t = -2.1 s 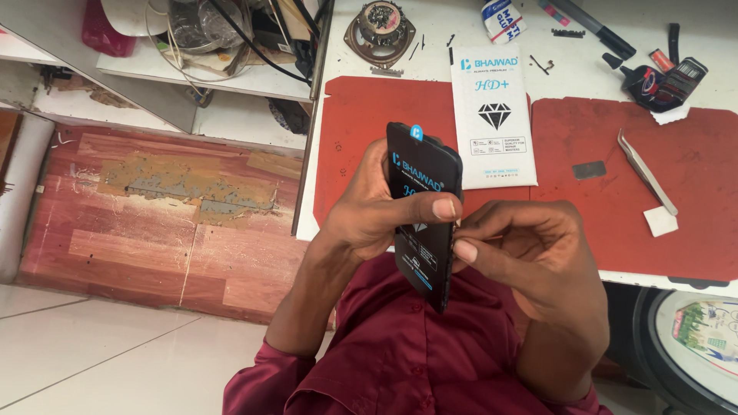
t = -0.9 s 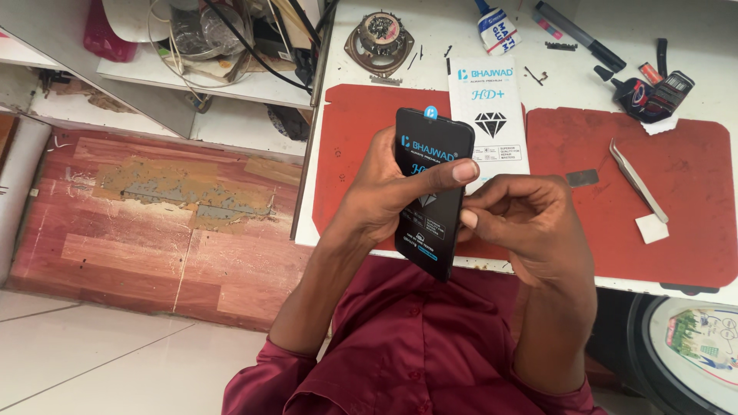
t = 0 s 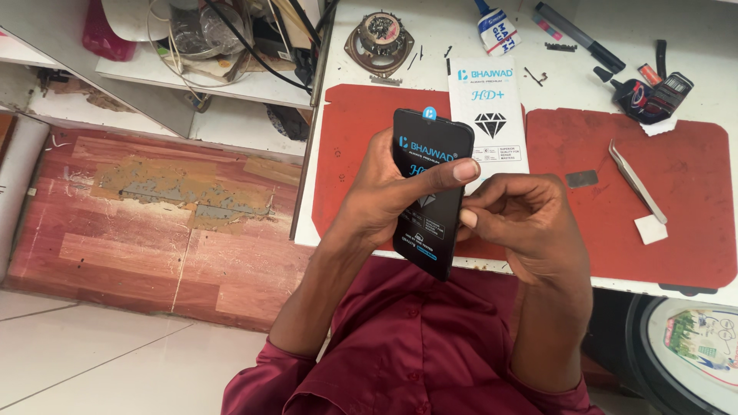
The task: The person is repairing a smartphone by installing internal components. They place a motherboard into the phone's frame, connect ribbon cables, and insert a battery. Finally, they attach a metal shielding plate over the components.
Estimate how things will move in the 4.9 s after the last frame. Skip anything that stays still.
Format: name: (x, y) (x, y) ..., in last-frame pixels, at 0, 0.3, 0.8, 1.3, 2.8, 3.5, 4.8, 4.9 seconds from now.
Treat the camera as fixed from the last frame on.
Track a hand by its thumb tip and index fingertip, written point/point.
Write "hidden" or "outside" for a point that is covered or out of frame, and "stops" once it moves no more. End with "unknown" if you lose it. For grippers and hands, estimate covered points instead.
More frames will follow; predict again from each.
smartphone with exposed battery: (431, 194) (431, 195) (429, 196) (429, 196) (451, 182) (369, 145) (471, 177) (472, 179)
white screen protector packet: (487, 121) (487, 121) (487, 121) (487, 121) (487, 121) (491, 124) (499, 183) (500, 185)
left hand: (468, 171)/(453, 166) (466, 170)/(451, 166) (465, 171)/(449, 167) (463, 170)/(449, 165) (498, 210)/(416, 115) (385, 152)/(342, 108) (478, 172)/(448, 127) (476, 174)/(443, 123)
right hand: (469, 215)/(470, 208) (468, 215)/(469, 209) (467, 216)/(470, 210) (466, 215)/(467, 207) (469, 224)/(488, 211) (468, 178)/(531, 118) (503, 216)/(513, 189) (503, 216)/(514, 188)

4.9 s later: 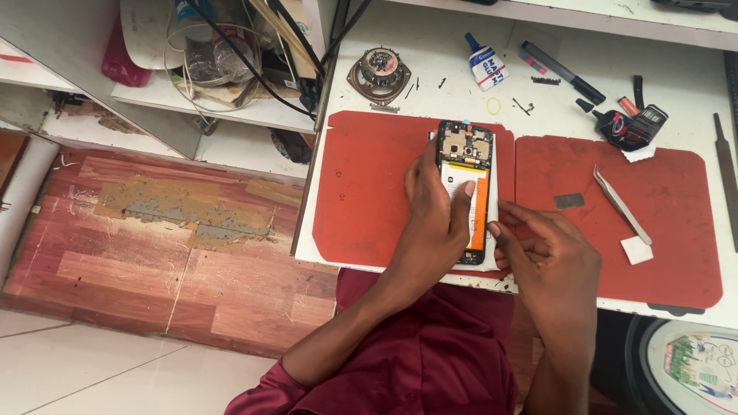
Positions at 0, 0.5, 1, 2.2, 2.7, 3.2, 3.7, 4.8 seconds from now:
white screen protector packet: (491, 199) (489, 205) (460, 188) stops
gray phone back cover: hidden hidden hidden hidden hidden hidden (479, 106) (377, 184)
phone midframe with camera shield: hidden hidden hidden hidden hidden hidden (472, 101) (376, 175)
left hand: (469, 188)/(437, 142) (465, 210)/(468, 142) (472, 232)/(482, 152) (468, 209)/(487, 157) (464, 214)/(492, 162) (455, 212)/(486, 158) (419, 153)/(409, 113) (346, 128)/(344, 93)
right hand: (495, 228)/(505, 202) (493, 229)/(498, 206) (486, 254)/(499, 214) unknown

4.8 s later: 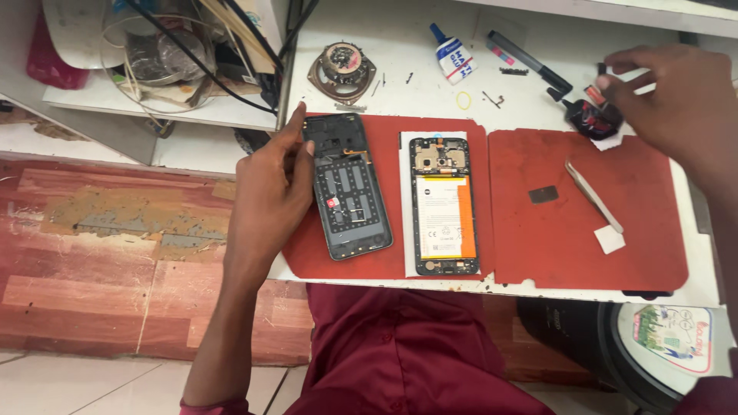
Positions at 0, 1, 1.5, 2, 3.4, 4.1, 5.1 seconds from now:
black glue tube: (592, 118) (592, 118) (592, 118) (592, 118) (594, 74) (615, 90) (624, 97)
left hand: (310, 144)/(303, 103) (310, 138)/(295, 109) (302, 145)/(290, 125) (308, 146)/(301, 126) (299, 140)/(297, 127) (290, 137)/(292, 118) (284, 163)/(271, 136)
right hand: (598, 78)/(611, 57) (661, 142)/(678, 126) unknown

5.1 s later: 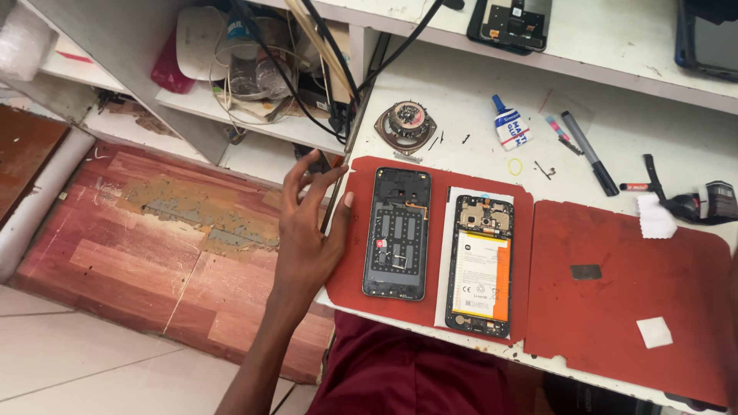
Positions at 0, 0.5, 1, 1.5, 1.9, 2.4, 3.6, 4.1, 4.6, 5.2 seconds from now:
gray phone back cover: (397, 239) (397, 239) (397, 239) (407, 223) (402, 221) (407, 230) stops
phone midframe with camera shield: (397, 233) (397, 233) (397, 233) (406, 217) (401, 215) (406, 224) (413, 224) (410, 225) (427, 220) (468, 240)
left hand: (352, 196)/(345, 170) (358, 199)/(352, 175) (400, 227)/(379, 181) (430, 241)/(398, 205) (421, 244)/(395, 220) (410, 235)/(408, 212) (416, 237)/(393, 170) (403, 241)/(375, 167) (412, 257)/(388, 182) (431, 267)/(385, 182)
right hand: (706, 214)/(703, 213) (693, 220)/(696, 216) (686, 227)/(696, 219) (679, 233)/(694, 221) (674, 234)/(695, 217) (455, 220)/(460, 165) (422, 221)/(431, 167) (421, 220)/(422, 156) (441, 208)/(440, 155) (506, 186)/(484, 181)

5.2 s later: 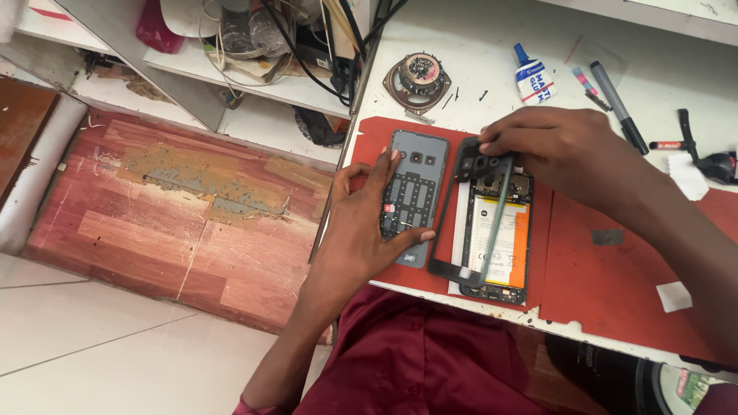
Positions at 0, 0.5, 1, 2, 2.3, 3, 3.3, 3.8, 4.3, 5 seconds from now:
phone midframe with camera shield: (472, 211) (520, 236) (495, 239) (507, 209) (504, 223) stops
left hand: (432, 239)/(382, 148) (434, 239)/(405, 145) (474, 224)/(480, 190) (491, 175)/(487, 163) (497, 182)/(497, 164) (489, 202)/(497, 157) (488, 198)/(486, 137) (484, 200)/(485, 134) (485, 207)/(489, 137) (485, 207)/(488, 138)
right hand: (515, 152)/(492, 146) (571, 168)/(562, 162) (523, 188)/(516, 172) (559, 186)/(554, 177) (517, 222)/(515, 199) (526, 220)/(510, 195) (524, 220)/(509, 197) (521, 223)/(505, 200) (519, 229)/(512, 209) (511, 242)/(506, 211)

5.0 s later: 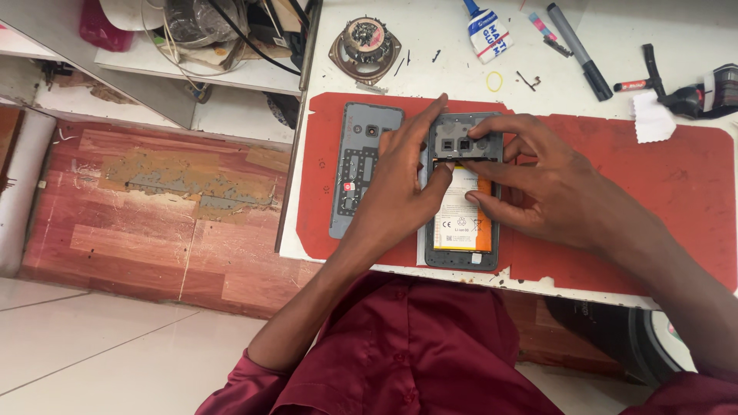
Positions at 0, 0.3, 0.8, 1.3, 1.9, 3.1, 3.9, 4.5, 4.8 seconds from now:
phone midframe with camera shield: (464, 191) (465, 190) (466, 192) (480, 184) (471, 186) (461, 197) stops
left hand: (446, 174)/(439, 100) (447, 174)/(439, 98) (450, 176)/(440, 97) (453, 161)/(441, 103) (444, 161)/(434, 106) (441, 162)/(437, 115) stops
right hand: (475, 208)/(468, 176) (476, 208)/(469, 176) (476, 212)/(467, 176) (499, 194)/(466, 167) (482, 194)/(462, 172) (474, 210)/(467, 177) (495, 211)/(475, 179) (516, 206)/(485, 182) (504, 205)/(480, 176)

